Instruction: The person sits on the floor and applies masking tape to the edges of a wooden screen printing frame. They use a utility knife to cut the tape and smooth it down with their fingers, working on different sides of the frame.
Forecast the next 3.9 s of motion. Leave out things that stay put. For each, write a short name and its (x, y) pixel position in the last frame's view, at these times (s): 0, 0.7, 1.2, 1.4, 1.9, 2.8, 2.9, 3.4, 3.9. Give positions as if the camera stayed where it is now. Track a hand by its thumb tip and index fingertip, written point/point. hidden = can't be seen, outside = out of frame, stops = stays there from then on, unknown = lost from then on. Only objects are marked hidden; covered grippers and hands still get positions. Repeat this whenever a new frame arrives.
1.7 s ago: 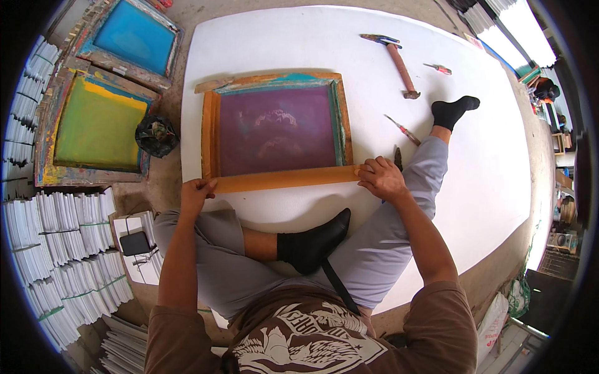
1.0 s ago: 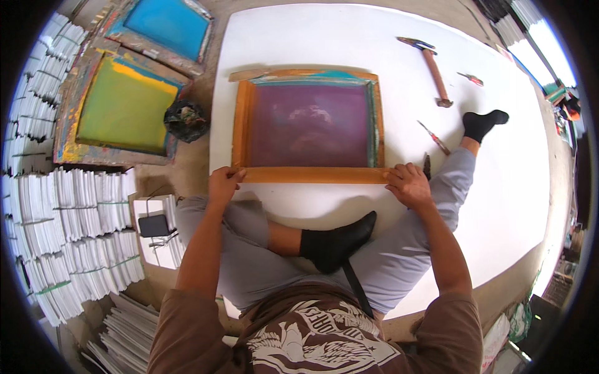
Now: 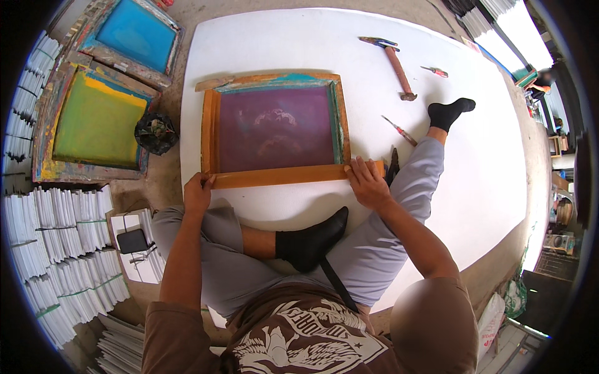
blue utility knife: hidden (384, 183) (384, 191) (383, 194) (399, 156) (351, 176) stops
right hand: (354, 182)/(351, 168) (393, 160)/(396, 154) (382, 176)/(387, 173) (382, 176)/(388, 174) (394, 161)/(401, 158) (350, 182)/(354, 168) stops

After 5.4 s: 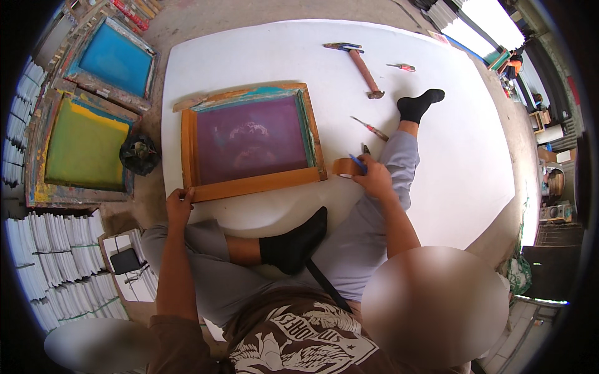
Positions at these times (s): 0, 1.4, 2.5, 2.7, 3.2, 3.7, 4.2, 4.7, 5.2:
roll of brown tape: (347, 167) (351, 137) stops
strip of brown tape: (257, 183) (259, 183) (250, 177) (250, 176) (252, 174) (253, 178) (255, 176) (252, 171) (252, 171)
blue utility knife: (359, 164) (338, 164) hidden hidden hidden (330, 153) stops
left hand: (192, 189)/(189, 195) (193, 189)/(190, 195) (185, 184)/(185, 189) (181, 181)/(181, 184) (182, 178)/(183, 181) (189, 186)/(188, 188) (187, 183)/(188, 185) (185, 178)/(187, 181) (179, 179)/(179, 180)
right hand: (356, 176)/(360, 159) (341, 169)/(345, 162) (319, 169)/(321, 165) (322, 172)/(321, 165) (326, 166)/(327, 159) (329, 166)/(334, 160) (329, 167)/(336, 161) (331, 160)/(339, 151) (326, 163)/(324, 158)

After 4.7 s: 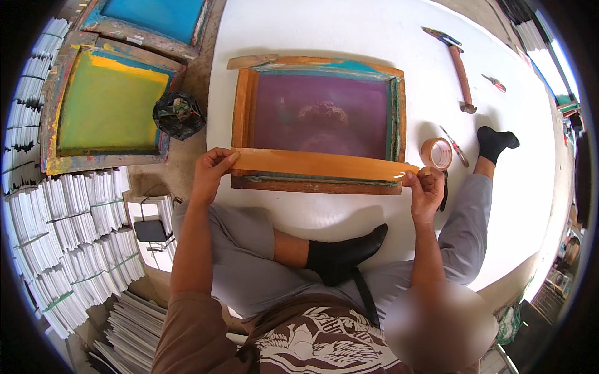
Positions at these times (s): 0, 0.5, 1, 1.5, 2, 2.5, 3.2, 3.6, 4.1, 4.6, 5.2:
strip of brown tape: (320, 164) (319, 164) (317, 169) (316, 175) (317, 193) (316, 185) (317, 185) (318, 184) (317, 185) (314, 181) (296, 178)
left hand: (233, 154)/(234, 155) (225, 155)/(225, 154) (235, 163)/(231, 156) (236, 173)/(239, 167) (227, 196)/(235, 187) (228, 189)/(240, 180) (231, 186)/(239, 178) (227, 190)/(238, 181) (228, 189)/(239, 179) (225, 186)/(237, 175) (205, 187)/(219, 170)
right hand: (410, 174)/(421, 167) (401, 173)/(402, 167) (402, 178)/(404, 172) (399, 181)/(399, 176) (404, 204)/(400, 198) (397, 191)/(393, 186) (399, 194)/(397, 189) (400, 195)/(394, 188) (400, 194)/(393, 188) (390, 188)/(393, 178) (355, 184)/(353, 176)

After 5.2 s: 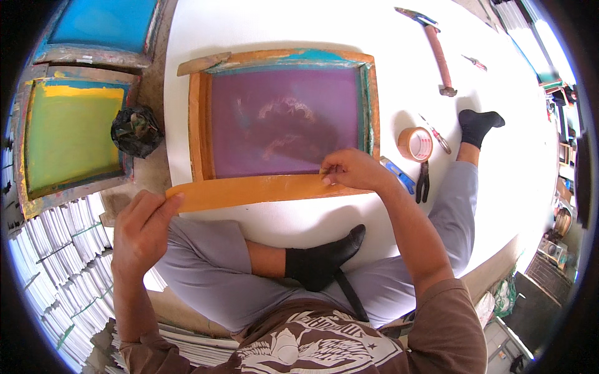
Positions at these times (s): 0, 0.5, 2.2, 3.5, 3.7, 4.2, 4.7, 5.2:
strip of brown tape: (261, 189) (266, 187) (288, 175) (287, 183) (285, 188) stops
left hand: (165, 216)/(175, 197) (150, 211)/(155, 193) (196, 181)/(200, 173) (197, 193)/(203, 185) (199, 200)/(206, 192) (200, 203)/(209, 193) (198, 202)/(207, 192) (198, 198)/(207, 187)
right hand: (328, 185)/(325, 175) (364, 180)/(363, 170) (374, 169)/(373, 165) (374, 181)/(372, 176) (374, 187)/(372, 182) stops

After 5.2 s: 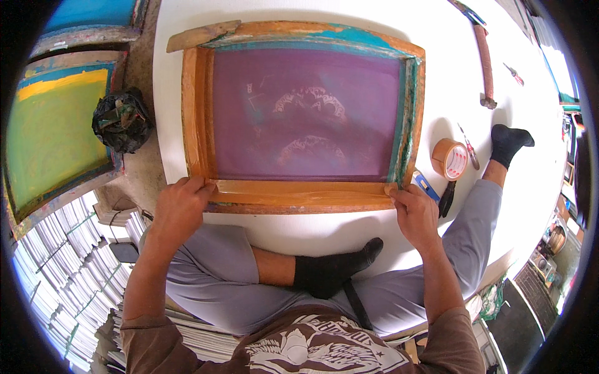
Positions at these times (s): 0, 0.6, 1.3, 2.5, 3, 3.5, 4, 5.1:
left hand: (198, 198)/(208, 185) (202, 198)/(208, 186) (204, 199)/(208, 186) (207, 204)/(213, 187) (209, 201)/(213, 185) stops

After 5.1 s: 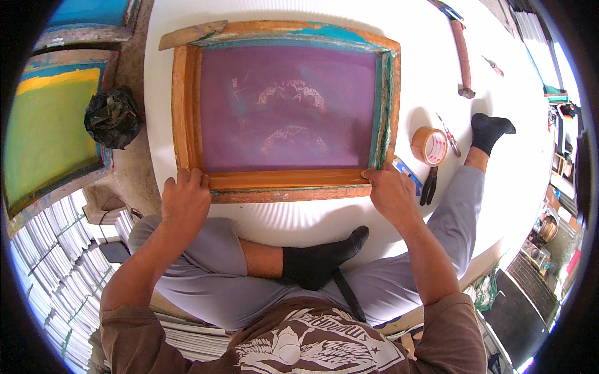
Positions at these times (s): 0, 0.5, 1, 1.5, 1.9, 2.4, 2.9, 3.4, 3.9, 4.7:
left hand: (198, 192)/(198, 181) (198, 192)/(198, 184) (194, 190)/(197, 176) (270, 214)/(268, 182) (268, 207)/(264, 172) (201, 199)/(202, 180) (192, 197)/(196, 185) (186, 198)/(195, 188) (185, 198)/(193, 188) (188, 188)/(196, 177)
right hand: (379, 182)/(368, 177) (380, 181)/(366, 175) (379, 177)/(369, 172) (360, 179)/(351, 172) (338, 175)/(332, 173) (297, 177)/(293, 173) (270, 180)/(269, 176) (272, 179)/(269, 175) (273, 178)/(268, 175) (254, 184)/(255, 180)

